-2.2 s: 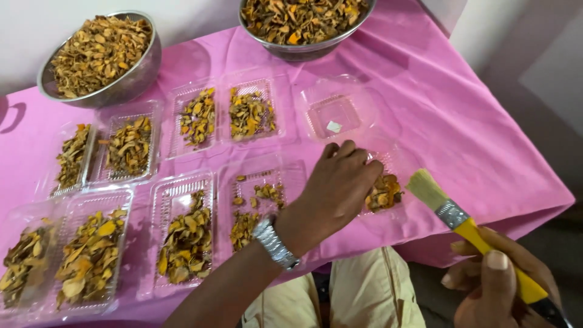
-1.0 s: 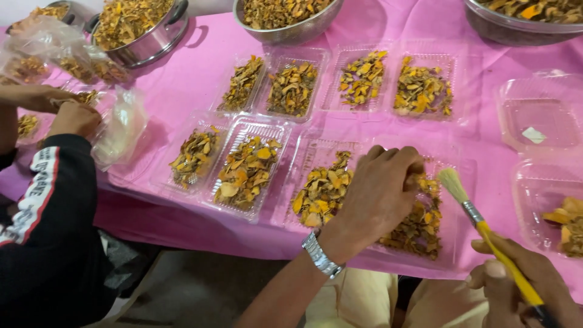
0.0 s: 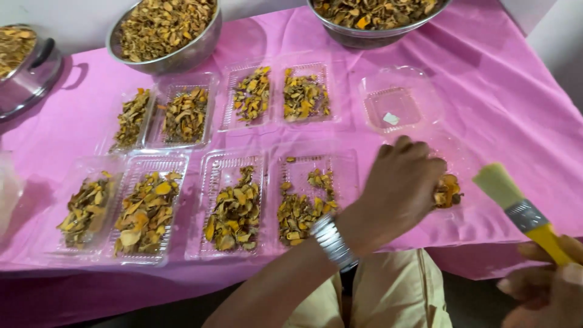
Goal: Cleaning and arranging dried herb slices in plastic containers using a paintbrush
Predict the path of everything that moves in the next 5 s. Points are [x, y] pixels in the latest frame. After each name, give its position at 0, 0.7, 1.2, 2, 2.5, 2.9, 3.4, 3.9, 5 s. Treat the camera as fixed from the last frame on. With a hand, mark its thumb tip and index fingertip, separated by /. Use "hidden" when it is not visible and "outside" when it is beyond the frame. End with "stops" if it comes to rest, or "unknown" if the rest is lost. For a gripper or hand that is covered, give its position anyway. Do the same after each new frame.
yellow-handled paintbrush: [543, 235] [444, 211] [400, 204] [549, 247] [432, 240] [357, 233] [522, 239] [328, 183] [282, 169]
dried herb slice: hidden hidden hidden hidden hidden [296, 194] [415, 169] hidden hidden
left hand: [412, 182]/[422, 185] [278, 200]/[290, 190] [313, 188]/[322, 184] [340, 158]/[351, 166] [287, 186]/[304, 176] [296, 198]/[300, 194] [406, 172]/[410, 173] [294, 253]/[293, 239] [276, 254]/[277, 243]
right hand: [572, 261]/[553, 235] [474, 225]/[454, 210] [404, 227]/[402, 204] [582, 277]/[562, 249] [451, 254]/[441, 233] [364, 245]/[357, 227] [536, 241]/[526, 227] [330, 201]/[317, 175] [292, 187]/[270, 167]

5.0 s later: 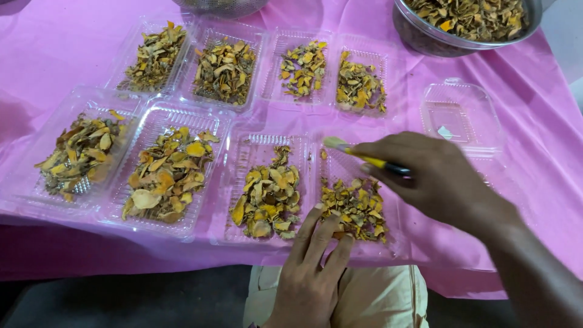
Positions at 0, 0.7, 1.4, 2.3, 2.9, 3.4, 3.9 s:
yellow-handled paintbrush: [367, 159] [368, 185] [358, 169] [366, 189] [415, 224] [412, 222] [472, 251]
left hand: [347, 249]/[350, 237] [341, 250]/[348, 237] [343, 254]/[347, 242] [343, 254]/[348, 242] [345, 254]/[349, 239] [345, 255]/[351, 240] [357, 207]/[362, 198]
right hand: [373, 181]/[355, 154] [373, 204]/[351, 183] [364, 191]/[342, 165] [368, 206]/[346, 182] [416, 239]/[399, 211] [408, 235]/[391, 207] [461, 266]/[470, 240]

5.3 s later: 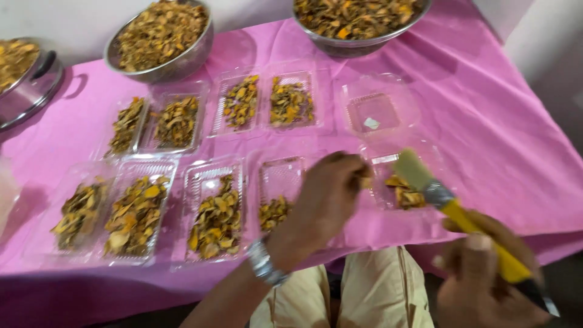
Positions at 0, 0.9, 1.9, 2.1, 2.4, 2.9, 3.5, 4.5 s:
yellow-handled paintbrush: [466, 226] [435, 240] [510, 242] [534, 246] [478, 218] [452, 231] [444, 237] [341, 237]
left hand: [361, 179]/[367, 180] [301, 217]/[303, 214] [387, 179]/[397, 181] [382, 176]/[393, 177] [283, 215]/[297, 203] [285, 216]/[297, 208] [282, 221]/[297, 215] [281, 206]/[281, 201]
right hand: [470, 231]/[457, 217] [443, 248]/[438, 228] [524, 249]/[505, 233] [568, 261]/[553, 244] [503, 229]/[493, 217] [467, 239]/[463, 222] [457, 243]/[452, 227] [342, 248]/[342, 231]

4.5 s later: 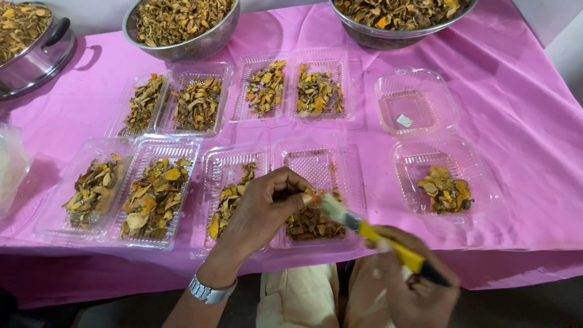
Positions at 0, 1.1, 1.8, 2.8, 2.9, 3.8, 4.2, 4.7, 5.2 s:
yellow-handled paintbrush: [378, 238] [514, 225] [490, 243] [451, 231] [522, 234] [516, 228] [511, 232] [490, 236] [450, 240]
dried herb slice: hidden hidden hidden [337, 181] [378, 175] hidden hidden hidden hidden
left hand: [312, 200]/[312, 195] [289, 221]/[309, 209] [308, 211]/[311, 206] [343, 183]/[340, 192] [383, 175]/[376, 187] [291, 224]/[304, 197] [284, 216]/[306, 203] [300, 197]/[310, 200] [298, 195]/[309, 195]
right hand: [381, 249]/[378, 231] [549, 244]/[536, 225] [507, 250]/[494, 231] [482, 267]/[453, 225] [541, 244]/[529, 228] [548, 243]/[536, 227] [544, 244]/[532, 229] [514, 243]/[502, 227] [460, 246]/[449, 230]

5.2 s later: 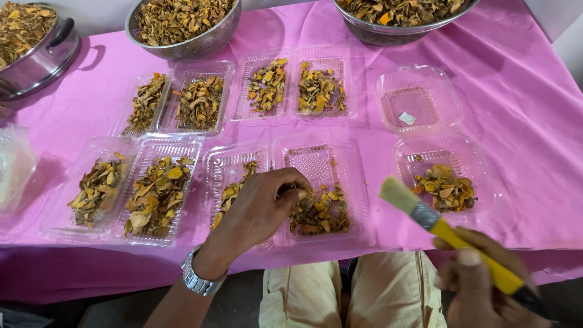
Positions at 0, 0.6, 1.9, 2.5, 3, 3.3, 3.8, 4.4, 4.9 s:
yellow-handled paintbrush: [454, 240] [372, 236] [531, 235] [515, 238] [502, 237] [499, 240] [495, 241] [491, 238] [488, 238]
left hand: [301, 193]/[312, 194] [314, 192]/[324, 192] [305, 227]/[321, 195] [307, 204]/[307, 202] [301, 216]/[314, 206] [304, 212]/[313, 211] [303, 197]/[309, 198] [297, 196]/[314, 188] [304, 209]/[309, 199]
right hand: [465, 246]/[454, 230] [385, 247]/[383, 230] [565, 251]/[554, 235] [547, 249]/[534, 233] [533, 246]/[520, 232] [525, 248]/[514, 233] [517, 246]/[507, 232] [515, 244]/[505, 230] [510, 244]/[501, 230]

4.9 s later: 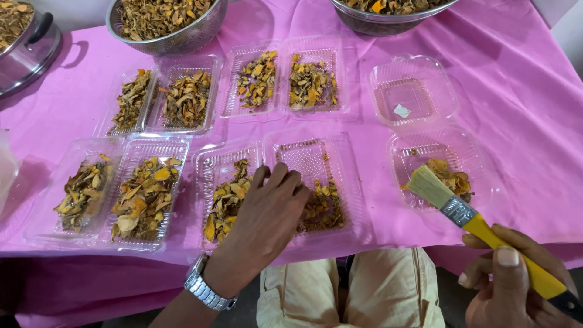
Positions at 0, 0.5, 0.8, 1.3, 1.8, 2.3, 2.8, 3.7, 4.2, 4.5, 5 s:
yellow-handled paintbrush: [486, 234] [469, 238] [452, 243] [370, 233] [571, 245] [581, 249] [532, 234] [509, 242] [402, 235] [373, 232] outside
dried herb slice: hidden hidden hidden [299, 186] [426, 172] hidden hidden hidden hidden hidden hidden
dried herb slice: hidden hidden hidden hidden hidden hidden hidden hidden [304, 180] [305, 181] [453, 170]
left hand: [296, 207]/[301, 197] [298, 213]/[302, 203] [298, 209]/[300, 200] [294, 199]/[293, 193] [419, 191]/[412, 185] [341, 164]/[354, 176] [263, 219]/[299, 194] [280, 202]/[300, 200] [303, 187]/[308, 177] [304, 185]/[309, 174] [439, 169]/[456, 175]
right hand: [508, 241]/[498, 225] [487, 245]/[478, 228] [463, 247]/[454, 229] [377, 247]/[372, 227] outside/[582, 236] outside [566, 250]/[552, 231] [537, 252]/[524, 233] [409, 246]/[404, 222] [381, 240]/[373, 221] outside

